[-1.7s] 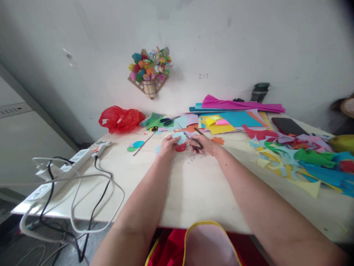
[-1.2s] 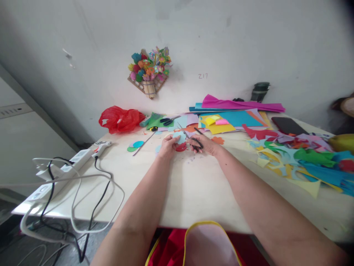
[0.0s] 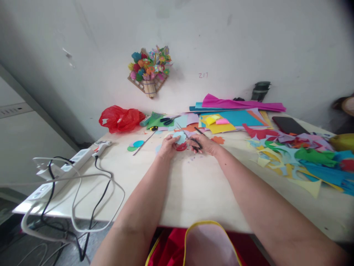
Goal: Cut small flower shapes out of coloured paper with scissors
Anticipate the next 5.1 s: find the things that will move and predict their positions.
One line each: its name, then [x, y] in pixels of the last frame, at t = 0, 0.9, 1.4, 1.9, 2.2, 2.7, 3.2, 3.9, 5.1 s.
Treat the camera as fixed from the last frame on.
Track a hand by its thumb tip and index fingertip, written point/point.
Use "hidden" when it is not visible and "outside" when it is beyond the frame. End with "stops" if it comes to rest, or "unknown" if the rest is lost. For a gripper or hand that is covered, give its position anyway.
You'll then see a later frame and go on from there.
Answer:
black-handled scissors: [190, 139] [191, 138] [191, 139] [191, 140] [191, 139] [191, 140] [193, 137] [192, 133] [195, 130]
left hand: [181, 137]/[174, 139] [181, 137]/[174, 138] [181, 138]/[174, 139] [181, 137]/[177, 136] [181, 137]/[177, 136] [181, 137]/[177, 136] [183, 139]/[181, 138] [184, 140]/[178, 140] [186, 141]/[184, 140]
right hand: [184, 143]/[190, 145] [185, 142]/[191, 145] [185, 143]/[192, 146] [185, 143]/[193, 146] [185, 143]/[192, 146] [185, 143]/[192, 146] [187, 143]/[192, 142] [187, 140]/[190, 134] [187, 137]/[192, 131]

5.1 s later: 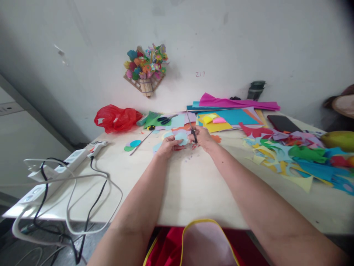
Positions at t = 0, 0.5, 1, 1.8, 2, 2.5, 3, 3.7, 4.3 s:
black-handled scissors: [192, 129] [194, 127] [197, 125] [199, 126] [197, 127] [190, 132] [194, 128] [193, 128] [190, 135]
left hand: [184, 140]/[182, 140] [183, 141]/[181, 135] [183, 142]/[182, 130] [188, 141]/[183, 144] [189, 143]/[184, 144] [186, 137]/[181, 141] [186, 138]/[183, 137] [183, 136]/[179, 137] [181, 134]/[176, 136]
right hand: [184, 136]/[189, 130] [185, 133]/[191, 129] [190, 133]/[192, 126] [190, 133]/[193, 129] [190, 135]/[192, 130] [185, 140]/[187, 133] [185, 135]/[190, 129] [184, 135]/[190, 131] [184, 139]/[189, 141]

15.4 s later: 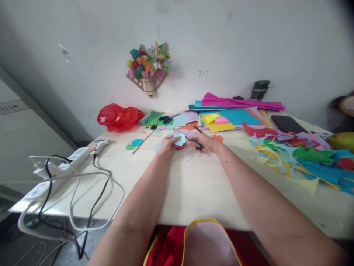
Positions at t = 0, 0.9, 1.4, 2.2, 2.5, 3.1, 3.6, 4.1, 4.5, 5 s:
black-handled scissors: [190, 140] [192, 134] [192, 131] [194, 131] [193, 136] [192, 138] stops
light blue paper flower: [180, 139] [182, 141] [185, 145] [181, 135] stops
left hand: [182, 137]/[178, 138] [185, 139]/[180, 139] [189, 144]/[184, 144] [184, 137]/[181, 136] [184, 136]/[180, 136] [182, 137]/[179, 136] stops
right hand: [186, 146]/[191, 145] [187, 143]/[190, 138] [185, 139]/[188, 132] [187, 140]/[190, 135] [187, 141]/[193, 142] [189, 143]/[195, 145] stops

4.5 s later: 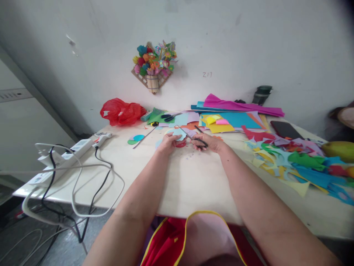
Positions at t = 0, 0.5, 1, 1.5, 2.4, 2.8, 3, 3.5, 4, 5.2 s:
black-handled scissors: [192, 138] [192, 138] [193, 138] [193, 137] [195, 129] [195, 129] [195, 129] [195, 128] [196, 131] [191, 138]
left hand: [182, 136]/[180, 133] [182, 136]/[179, 133] [182, 136]/[180, 133] [182, 135]/[179, 133] [187, 139]/[184, 139] [187, 139]/[185, 139] [187, 139]/[185, 139] [187, 140]/[185, 138] [186, 138]/[183, 136] [182, 133]/[177, 132]
right hand: [188, 144]/[194, 145] [188, 144]/[193, 144] [188, 144]/[193, 144] [187, 141]/[194, 144] [190, 137]/[193, 131] [189, 137]/[192, 132] [188, 137]/[192, 132] [190, 137]/[192, 131] [187, 135]/[192, 133] [184, 140]/[191, 143]

